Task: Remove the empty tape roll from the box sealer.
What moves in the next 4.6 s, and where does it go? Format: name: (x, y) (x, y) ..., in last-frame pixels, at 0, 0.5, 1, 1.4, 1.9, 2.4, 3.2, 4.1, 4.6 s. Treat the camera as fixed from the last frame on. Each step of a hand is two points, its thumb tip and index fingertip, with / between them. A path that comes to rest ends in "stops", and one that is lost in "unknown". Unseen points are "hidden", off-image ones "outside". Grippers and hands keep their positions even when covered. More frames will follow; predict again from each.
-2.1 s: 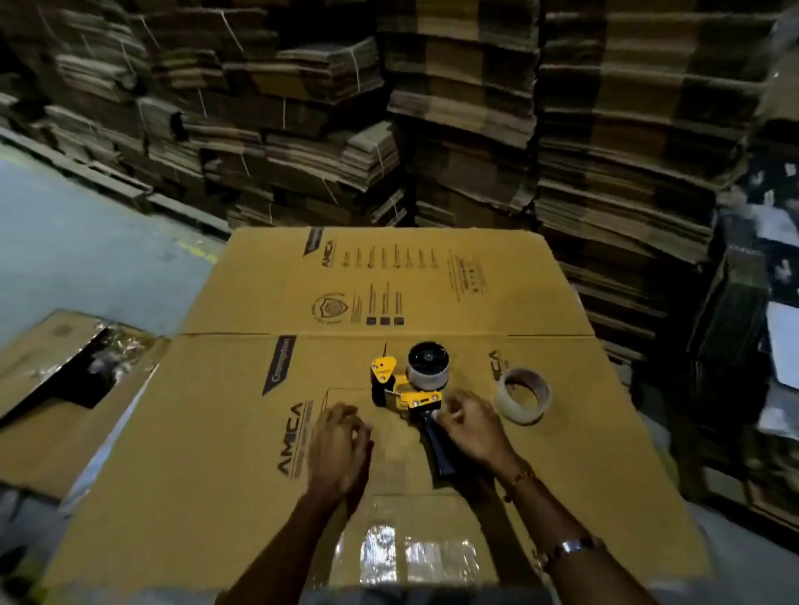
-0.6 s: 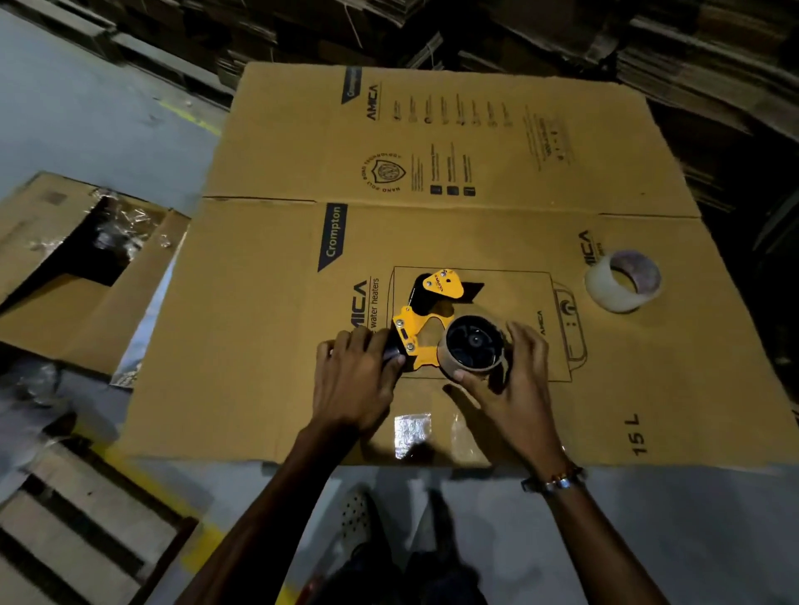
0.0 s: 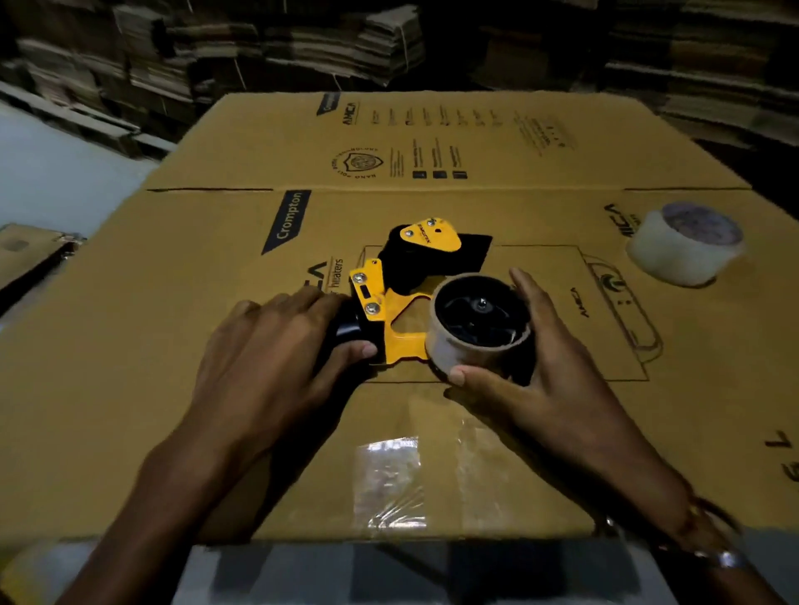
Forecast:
yellow and black tape dispenser: (372, 299) (369, 310) (346, 320) (344, 328) (388, 324) (364, 337) (321, 372) (344, 390) (366, 351)
empty white tape core: (479, 324) (481, 329) (479, 332) (500, 339) (481, 322) (501, 346) (499, 370) (494, 383) (484, 391)
left hand: (377, 338)/(354, 311) (368, 360)/(342, 300) (340, 364)/(319, 321) (349, 367)/(316, 320) (335, 387)/(309, 336) (332, 389)/(306, 336) (346, 440)/(341, 389) (328, 464)/(339, 398) (355, 397)/(352, 334)
right hand: (456, 380)/(514, 261) (454, 402)/(508, 272) (451, 416)/(527, 275) (440, 450)/(559, 269) (465, 392)/(527, 305) (448, 423)/(577, 300) (457, 511)/(593, 320) (622, 377)/(516, 377) (434, 490)/(508, 318)

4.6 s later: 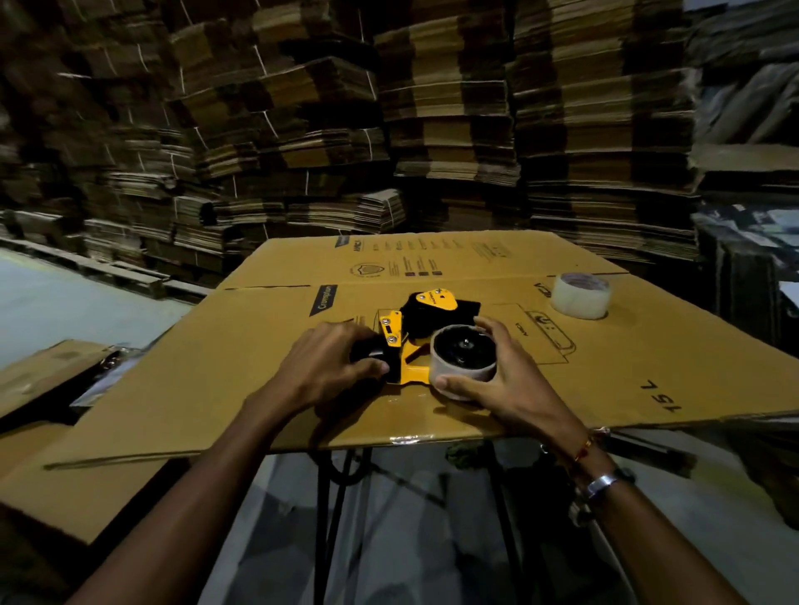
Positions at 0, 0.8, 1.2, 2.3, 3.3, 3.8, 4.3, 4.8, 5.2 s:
yellow and black tape dispenser: (392, 334) (396, 319) (397, 316) (394, 317) stops
empty white tape core: (463, 361) (447, 357) (448, 353) stops
left hand: (387, 362)/(382, 333) (453, 397)/(418, 309) (462, 396)/(418, 305) (468, 390)/(433, 327) (442, 397)/(442, 325) (448, 394)/(438, 322) (444, 394)/(441, 322) (459, 404)/(440, 326) (459, 405)/(439, 326)
right hand: (437, 384)/(470, 315) (432, 396)/(458, 318) (430, 385)/(453, 323) (427, 376)/(454, 318) (429, 387)/(451, 319) (433, 385)/(451, 319) (434, 380)/(451, 315) stops

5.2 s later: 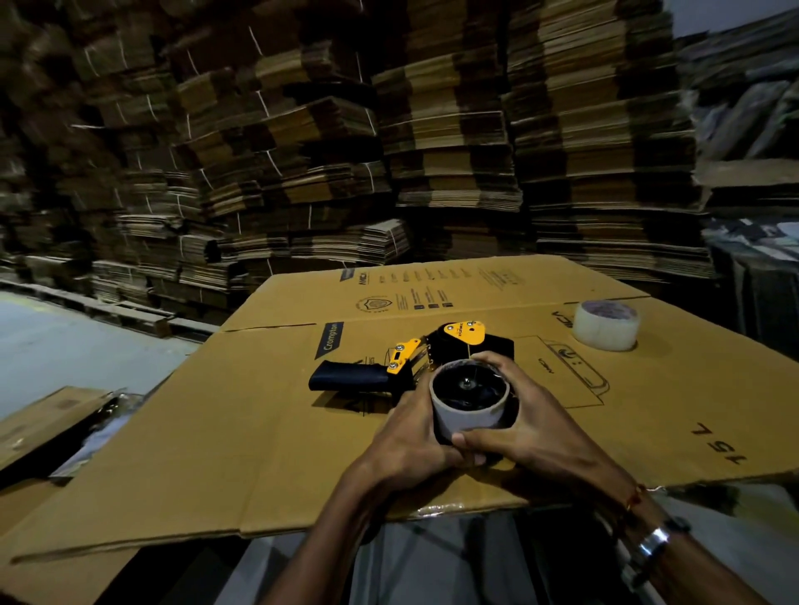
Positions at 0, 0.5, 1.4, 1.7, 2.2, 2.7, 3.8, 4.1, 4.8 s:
right hand: (454, 442)/(466, 357) (454, 442)/(468, 352) (460, 427)/(470, 385) (466, 391)/(463, 395) (466, 398)/(463, 393) (455, 447)/(475, 349) (459, 435)/(472, 353) (460, 441)/(472, 355) (461, 425)/(471, 356)

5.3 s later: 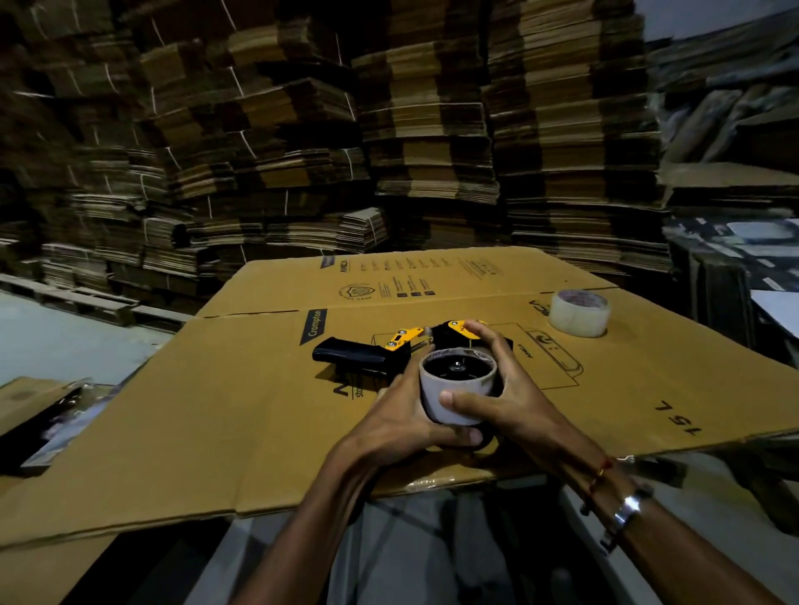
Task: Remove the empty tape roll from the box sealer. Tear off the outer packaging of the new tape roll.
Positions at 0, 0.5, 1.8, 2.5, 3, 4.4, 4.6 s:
yellow and black tape dispenser: (403, 346) (406, 346) (409, 348) (404, 341) (411, 322) (390, 330) (391, 334)
empty white tape core: (458, 383) (464, 388) (546, 182) (559, 346) (587, 365) (582, 371) (582, 371)
full clear tape roll: (579, 312) (579, 312) (579, 312) (579, 312) (579, 312) (616, 324) (624, 335)
left hand: (484, 443)/(450, 347) (480, 448)/(457, 356) (483, 449)/(447, 357) (489, 424)/(445, 344) (496, 387)/(445, 322) (488, 398)/(415, 316) (558, 387)/(517, 305)
right hand: (445, 405)/(461, 320) (455, 414)/(471, 326) (545, 186)/(551, 140) (576, 308)/(553, 310) (558, 366)/(574, 323) (603, 334)/(609, 325) (613, 347)/(626, 338)

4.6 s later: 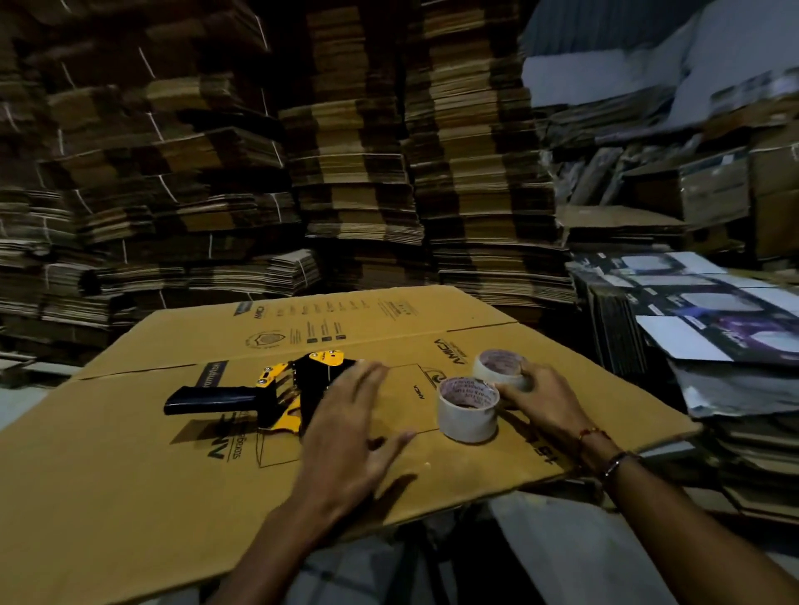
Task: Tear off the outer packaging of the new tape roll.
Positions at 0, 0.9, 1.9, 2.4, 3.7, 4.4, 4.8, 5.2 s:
empty white tape core: (467, 409) (451, 384) (459, 370) (469, 373) stops
full clear tape roll: (502, 372) (505, 375) (516, 353) (518, 354) (344, 418) (324, 415) (351, 428) (343, 425)
left hand: (421, 432)/(383, 353) (469, 428)/(435, 351) (483, 379)/(437, 357) (474, 350)/(456, 324) (323, 410)/(336, 398) (334, 443)/(307, 391) (340, 446)/(344, 404) (340, 444)/(342, 400)
right hand: (490, 384)/(508, 373) (494, 387)/(511, 383) (525, 355)/(515, 365) (528, 352)/(522, 365) (385, 417)/(389, 381) (344, 441)/(366, 410) (365, 448)/(390, 402) (360, 442)/(391, 403)

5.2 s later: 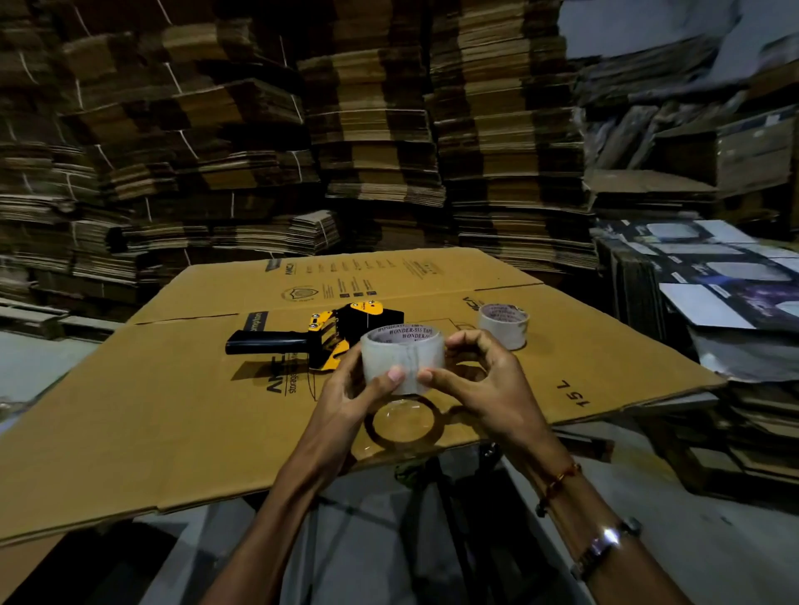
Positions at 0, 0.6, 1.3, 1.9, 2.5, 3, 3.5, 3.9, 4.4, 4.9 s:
full clear tape roll: (402, 359) (403, 360) (412, 362) (412, 369) (410, 376) (418, 387) (400, 382) (408, 381) (401, 390) (405, 391)
left hand: (401, 375)/(396, 340) (403, 371)/(385, 335) (400, 380)/(379, 368) (408, 387)/(379, 358) (408, 389)/(397, 351) (410, 401)/(406, 358) (413, 403)/(390, 348) (407, 394)/(387, 347) (410, 418)/(395, 344) (407, 422)/(403, 346)
right hand: (419, 374)/(443, 344) (419, 374)/(438, 342) (409, 384)/(443, 340) (422, 389)/(444, 342) (408, 397)/(445, 350) (443, 395)/(431, 356) (418, 398)/(437, 377) (417, 394)/(439, 357) (412, 406)/(413, 350) (411, 405)/(422, 347)

